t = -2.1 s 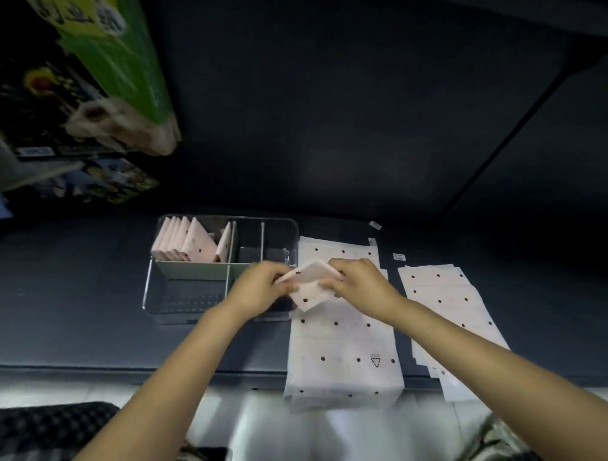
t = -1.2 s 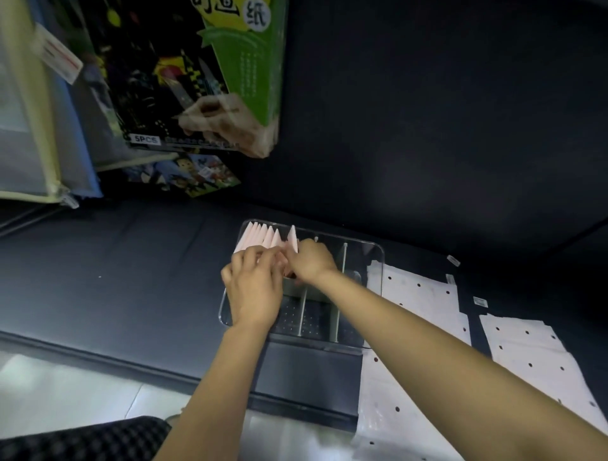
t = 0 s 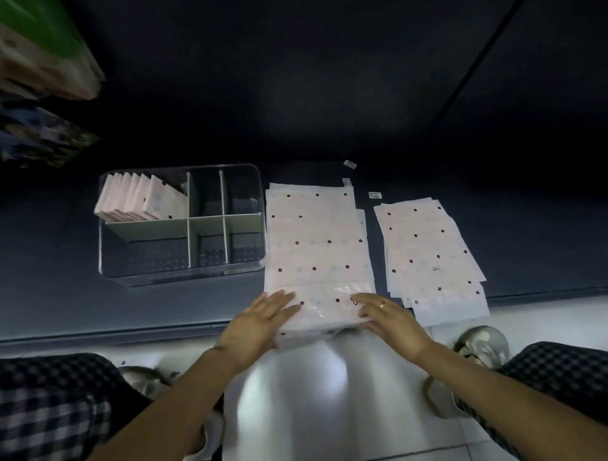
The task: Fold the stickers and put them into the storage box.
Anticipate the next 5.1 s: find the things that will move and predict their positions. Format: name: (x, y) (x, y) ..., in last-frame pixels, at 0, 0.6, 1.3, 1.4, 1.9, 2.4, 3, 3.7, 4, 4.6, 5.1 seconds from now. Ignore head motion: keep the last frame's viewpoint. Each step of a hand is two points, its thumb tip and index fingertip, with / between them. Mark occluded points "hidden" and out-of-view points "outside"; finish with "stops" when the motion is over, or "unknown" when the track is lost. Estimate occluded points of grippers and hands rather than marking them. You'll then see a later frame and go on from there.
pink polka-dot plastic bag: (318, 276) (320, 267) (319, 261) (319, 260) (316, 260) (319, 260) (317, 263) (316, 279) (318, 282) stops
left hand: (279, 338)/(299, 298) (287, 270)/(292, 267) (324, 327)/(310, 290) (321, 330)/(308, 289) (324, 329)/(313, 284) (292, 325)/(285, 296) (301, 310)/(290, 289) (288, 295)/(279, 302) (285, 291)/(274, 271) (326, 336)/(320, 291) (325, 339)/(321, 291)
right hand: (364, 327)/(364, 319) (359, 265)/(354, 273) (362, 240)/(361, 235) (361, 239)/(361, 234) (358, 248)/(356, 238) (364, 296)/(369, 288) (337, 290)/(338, 288) (323, 264)/(328, 264) (321, 256)/(324, 259) (309, 268)/(308, 251) (349, 277)/(351, 255)

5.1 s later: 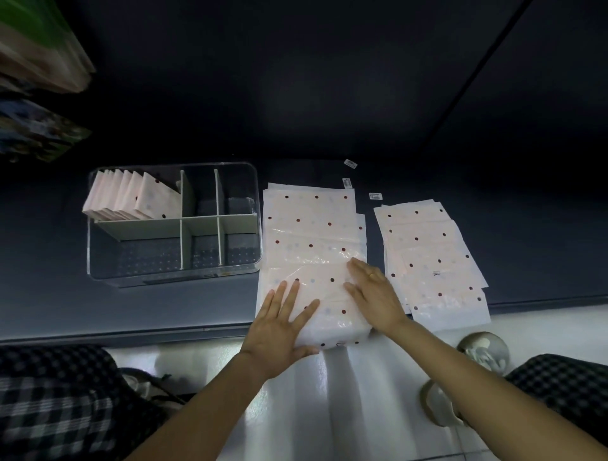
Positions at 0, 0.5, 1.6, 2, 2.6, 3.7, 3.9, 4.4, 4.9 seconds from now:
pink polka-dot plastic bag: (318, 282) (317, 282) (319, 283) (317, 280) (318, 283) (317, 276) (309, 268) (219, 178) (171, 192)
left hand: (320, 345)/(317, 295) (316, 327)/(312, 294) (302, 299)/(297, 293) (320, 342)/(313, 303) (319, 348)/(323, 300) (308, 308)/(310, 285) (292, 257)/(294, 255) (166, 204)/(168, 201) (135, 208)/(136, 201)
right hand: (347, 281)/(349, 258) (343, 272)/(347, 266) (328, 290)/(344, 301) (329, 286)/(342, 298) (320, 254)/(318, 244) (332, 285)/(331, 286) (324, 251)/(323, 250) (228, 161)/(224, 170) (175, 175)/(177, 181)

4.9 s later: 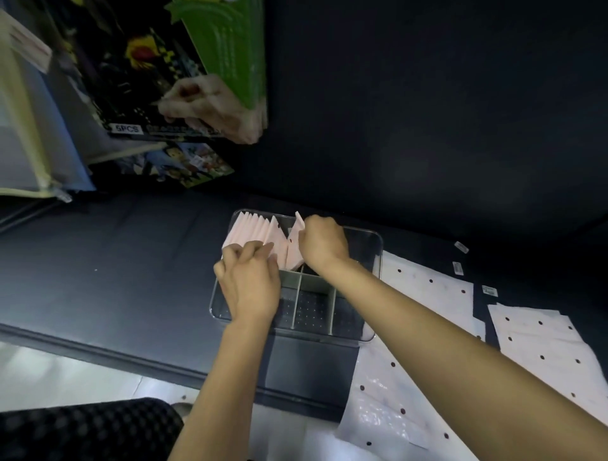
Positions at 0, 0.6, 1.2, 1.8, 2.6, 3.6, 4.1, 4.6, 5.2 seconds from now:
pink polka-dot plastic bag: (409, 375) (409, 375) (413, 368) (432, 359) (410, 351) (411, 352) (415, 375) (413, 370) (417, 368)
left hand: (268, 255)/(267, 248) (287, 261)/(282, 250) (370, 443)/(405, 405) (427, 338)/(424, 326) (429, 436)/(418, 377) (409, 410)/(394, 371) (390, 394)/(381, 374) (437, 438)/(434, 382) (439, 458)/(429, 395)
right hand: (309, 231)/(306, 235) (351, 282)/(344, 274) outside/(471, 459) (487, 370)/(482, 380) (475, 372)/(472, 352) (451, 388)/(446, 386) (468, 394)/(472, 403) (454, 352)/(450, 355) (425, 401)/(416, 367)

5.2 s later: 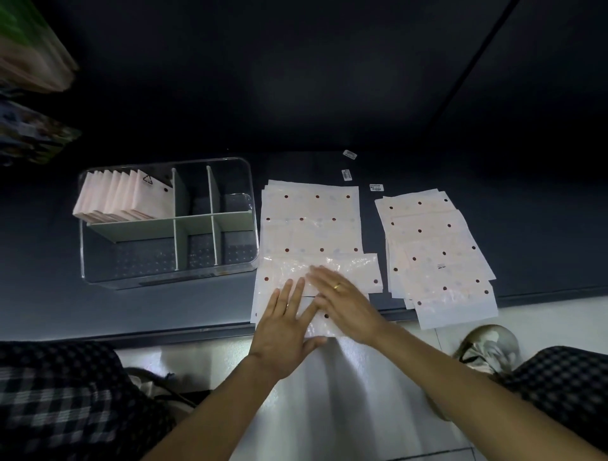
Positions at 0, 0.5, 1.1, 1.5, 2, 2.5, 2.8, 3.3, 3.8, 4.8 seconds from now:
pink polka-dot plastic bag: (320, 273) (322, 276) (324, 294) (320, 293) (315, 281) (316, 282) (315, 281) (317, 281) (316, 279) (162, 173)
left hand: (329, 334)/(321, 290) (326, 336)/(321, 289) (317, 349)/(320, 310) (303, 313)/(311, 308) (305, 309)/(302, 278) (319, 360)/(311, 309) (321, 352)/(321, 302) (323, 335)/(321, 297) (310, 311)/(309, 288) (144, 209)/(145, 200)
right hand: (316, 295)/(308, 271) (350, 269)/(352, 253) (340, 313)/(338, 313) (349, 323)/(333, 296) (324, 291)/(340, 297) (332, 286)/(340, 276) (325, 279)/(322, 256) (351, 333)/(337, 321) (364, 335)/(348, 320) (162, 154)/(170, 164)

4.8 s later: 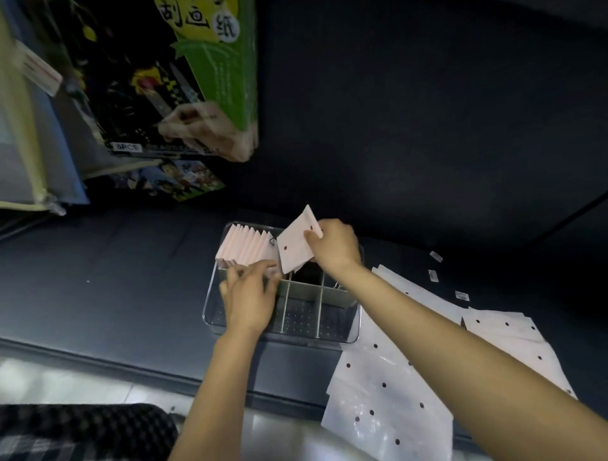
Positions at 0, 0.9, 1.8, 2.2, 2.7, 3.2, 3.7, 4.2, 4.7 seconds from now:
pink polka-dot plastic bag: (297, 241) (267, 246) (280, 256) stops
pink polka-dot plastic bag: (394, 371) (394, 371) (420, 375) (467, 382) (419, 351) (422, 350) (428, 354) (423, 356) (432, 380)
left hand: (276, 270)/(276, 261) (265, 268)/(266, 258) (382, 428)/(392, 419) (415, 354)/(420, 333) (419, 430)/(408, 378) (422, 439)/(408, 393) (397, 421)/(373, 392) (388, 393)/(378, 386) (378, 385)/(380, 383)
right hand: (309, 229)/(308, 236) (265, 240)/(261, 255) outside/(430, 457) (474, 358)/(474, 369) (437, 314)/(432, 316) (424, 432)/(417, 384) (456, 413)/(457, 396) (441, 397)/(449, 398) (457, 404)/(451, 394)

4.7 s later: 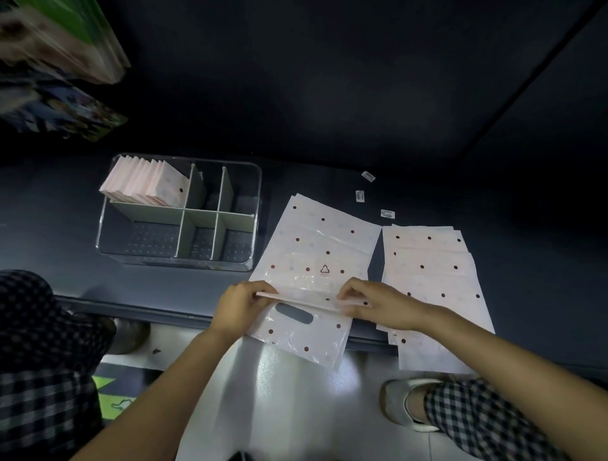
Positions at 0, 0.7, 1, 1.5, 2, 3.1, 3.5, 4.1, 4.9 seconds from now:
pink polka-dot plastic bag: (313, 290) (317, 277) (320, 276) (317, 275) (309, 279) (310, 316) (307, 315) (290, 299) (288, 297)
left hand: (275, 299)/(277, 298) (275, 282)/(261, 267) (325, 303)/(314, 263) (315, 315)/(315, 277) (292, 323)/(299, 285) (291, 339)/(305, 303) (282, 327)/(304, 301) (279, 329)/(275, 335) (294, 327)/(292, 295)
right hand: (342, 311)/(341, 302) (363, 261)/(374, 276) (361, 260)/(370, 275) (312, 273)/(308, 258) (334, 280)/(342, 255) (328, 335)/(323, 331) (331, 343)/(321, 301) (307, 306)/(308, 308) (307, 298)/(312, 289)

